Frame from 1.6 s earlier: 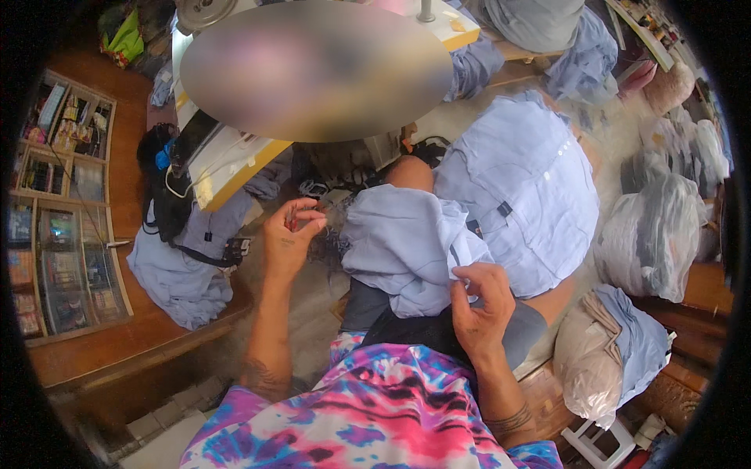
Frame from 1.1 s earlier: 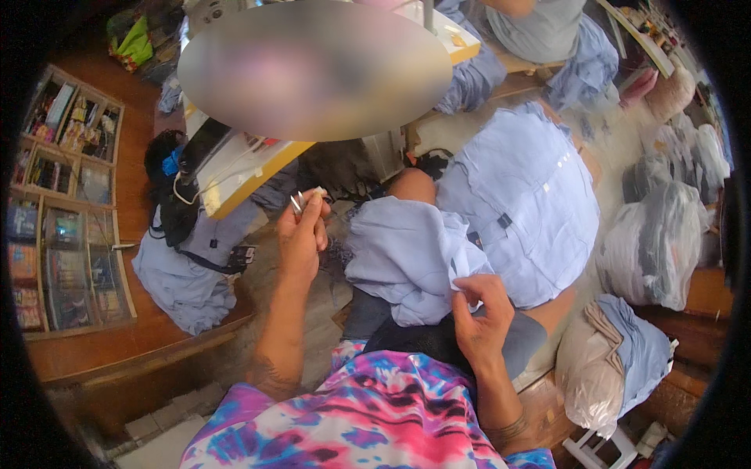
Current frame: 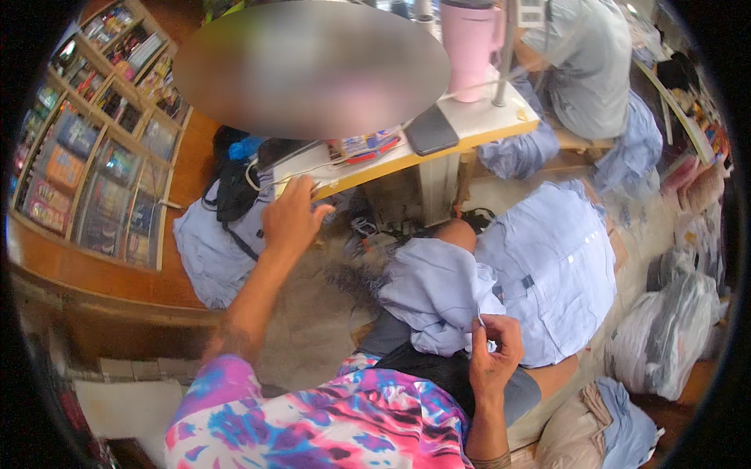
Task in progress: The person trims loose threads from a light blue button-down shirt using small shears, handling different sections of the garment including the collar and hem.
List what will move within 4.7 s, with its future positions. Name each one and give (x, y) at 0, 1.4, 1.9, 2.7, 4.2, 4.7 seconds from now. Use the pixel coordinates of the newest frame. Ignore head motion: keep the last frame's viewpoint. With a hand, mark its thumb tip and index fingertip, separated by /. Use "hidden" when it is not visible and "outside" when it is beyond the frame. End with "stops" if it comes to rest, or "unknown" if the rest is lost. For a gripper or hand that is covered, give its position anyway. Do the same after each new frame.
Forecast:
light blue button-down shirt: (439, 291) (452, 284) (452, 284) (449, 283) (461, 285) (466, 286)
left hand: (336, 202)/(314, 195) (484, 336)/(493, 339) (484, 335)/(492, 337) (478, 333)/(483, 336) (469, 325)/(479, 342) (467, 326)/(478, 341)
right hand: (481, 325)/(484, 321) (516, 321)/(498, 319) (514, 319)/(500, 321) (509, 319)/(490, 325) (501, 323)/(485, 328) (497, 323)/(477, 333)

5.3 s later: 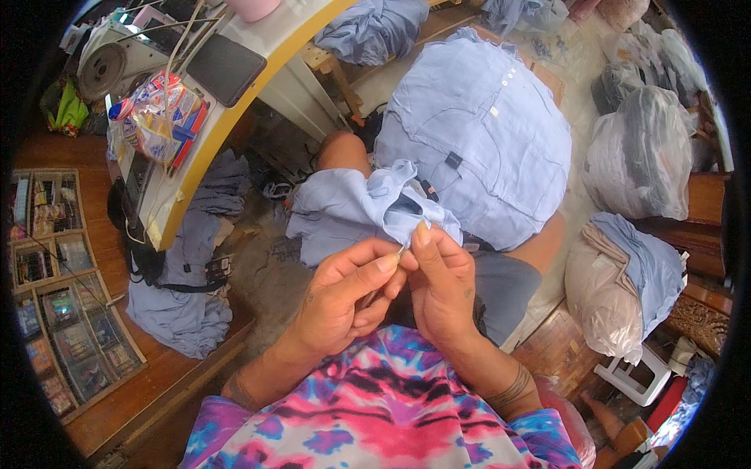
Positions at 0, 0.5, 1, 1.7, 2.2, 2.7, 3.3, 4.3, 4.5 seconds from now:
light blue button-down shirt: (364, 209) (364, 203) (360, 202) (363, 210) (372, 205) (372, 204) (356, 217) (352, 220) (350, 221)
small red-handled thread shears: (398, 254) (398, 250) (372, 232) (381, 241) (382, 240) (374, 237) (405, 263) (400, 262) (399, 262)
left hand: (383, 258)/(411, 261) (382, 252)/(405, 260) (401, 236)/(399, 240) (411, 247)/(410, 250) (410, 248)/(409, 252) (404, 244)/(403, 246) (391, 266)/(424, 276) (386, 266)/(416, 278) (385, 266)/(416, 277)
right hand: (423, 232)/(407, 257) (428, 227)/(407, 236) (428, 234)/(415, 242) (430, 263)/(436, 246) (427, 258)/(436, 245) (446, 241)/(418, 244) (439, 228)/(412, 238) (434, 227)/(406, 238) (431, 230)/(403, 234)

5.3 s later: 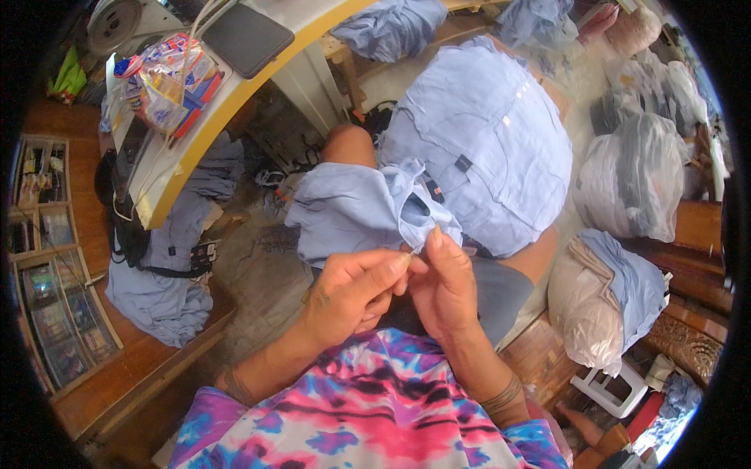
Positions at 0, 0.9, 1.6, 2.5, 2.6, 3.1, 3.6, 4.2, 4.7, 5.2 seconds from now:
light blue button-down shirt: (364, 211) (370, 203) (379, 202) (373, 210) (373, 211) (371, 210) (373, 210) (379, 195) (404, 211) (413, 211)
small red-handled thread shears: (407, 257) (370, 237) (393, 232) (413, 274) (411, 275) (407, 274) (415, 262) (384, 243) (374, 221) hidden
left hand: (396, 259)/(420, 274) (399, 247)/(404, 247) (413, 240)/(412, 243) (412, 254)/(442, 272) (410, 253)/(439, 272) (406, 255)/(431, 274) (411, 257)/(426, 278) (421, 255)/(414, 239) (403, 223)/(399, 232) (323, 200)/(313, 206)
right hand: (436, 236)/(413, 239) (450, 229)/(426, 236) (437, 253)/(437, 243) (442, 248)/(432, 241) (440, 249)/(430, 241) (436, 252)/(431, 240) (434, 259)/(435, 246) (448, 253)/(446, 243) (430, 246)/(456, 209) (499, 213)/(490, 171)

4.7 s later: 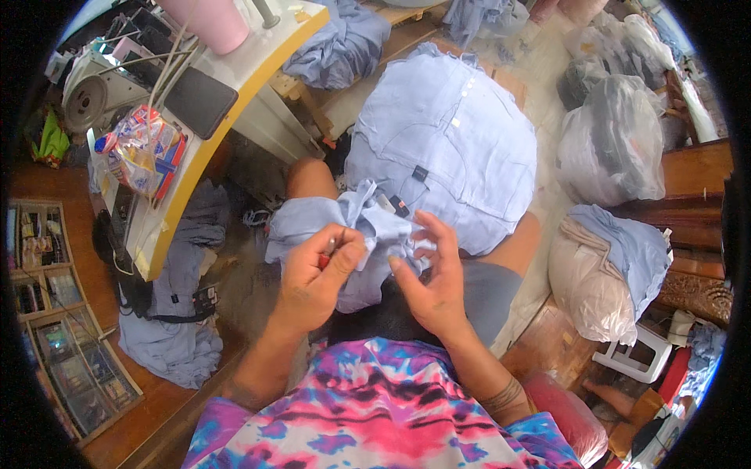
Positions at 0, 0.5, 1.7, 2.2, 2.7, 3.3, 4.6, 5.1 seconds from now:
light blue button-down shirt: (358, 232) (361, 232) (371, 211) (375, 208) (381, 210) (378, 221) (372, 231) (358, 228)
small red-handled thread shears: (333, 246) hidden (414, 266) (393, 265) (408, 283) (430, 283) (421, 295) (409, 302)
left hand: (358, 244)/(359, 252) (271, 239)/(268, 245) (437, 256)/(438, 247) (427, 262)/(424, 246) (419, 265)/(421, 256) (432, 298)/(442, 278) (419, 306)/(429, 287) (429, 312)/(414, 281)
right hand: (394, 259)/(413, 220) (456, 215)/(436, 178) (460, 232)/(442, 232) (453, 235)/(441, 234) (446, 248)/(434, 238) (444, 246)/(437, 244) (443, 265)/(430, 248) (440, 264)/(420, 253)

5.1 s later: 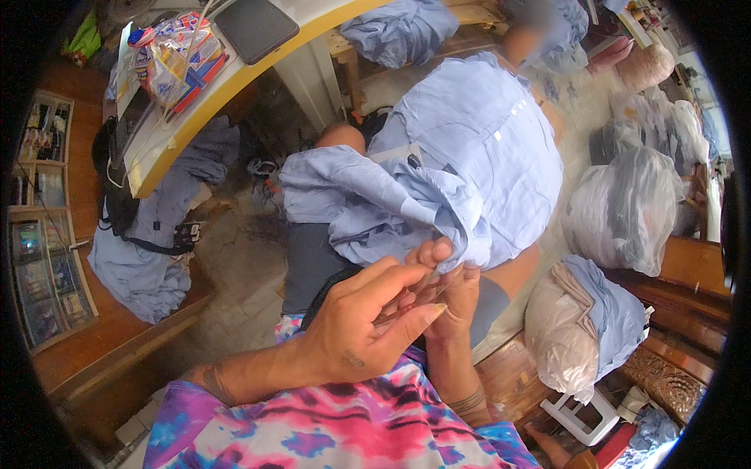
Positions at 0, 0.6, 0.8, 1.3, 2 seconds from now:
light blue button-down shirt: (381, 204) (379, 200) (380, 198) (393, 195) (394, 196)
small red-handled thread shears: (413, 295) (392, 292) (386, 286) (370, 269) (362, 268)
left hand: (431, 312)/(424, 276) (420, 295)/(414, 275) (416, 292)/(413, 278) (403, 274)/(395, 262) (398, 268)/(393, 261)
right hand: (455, 266)/(436, 249) (435, 262)/(425, 239) (435, 261)/(425, 238) (422, 263)/(424, 255) (423, 260)/(423, 249)

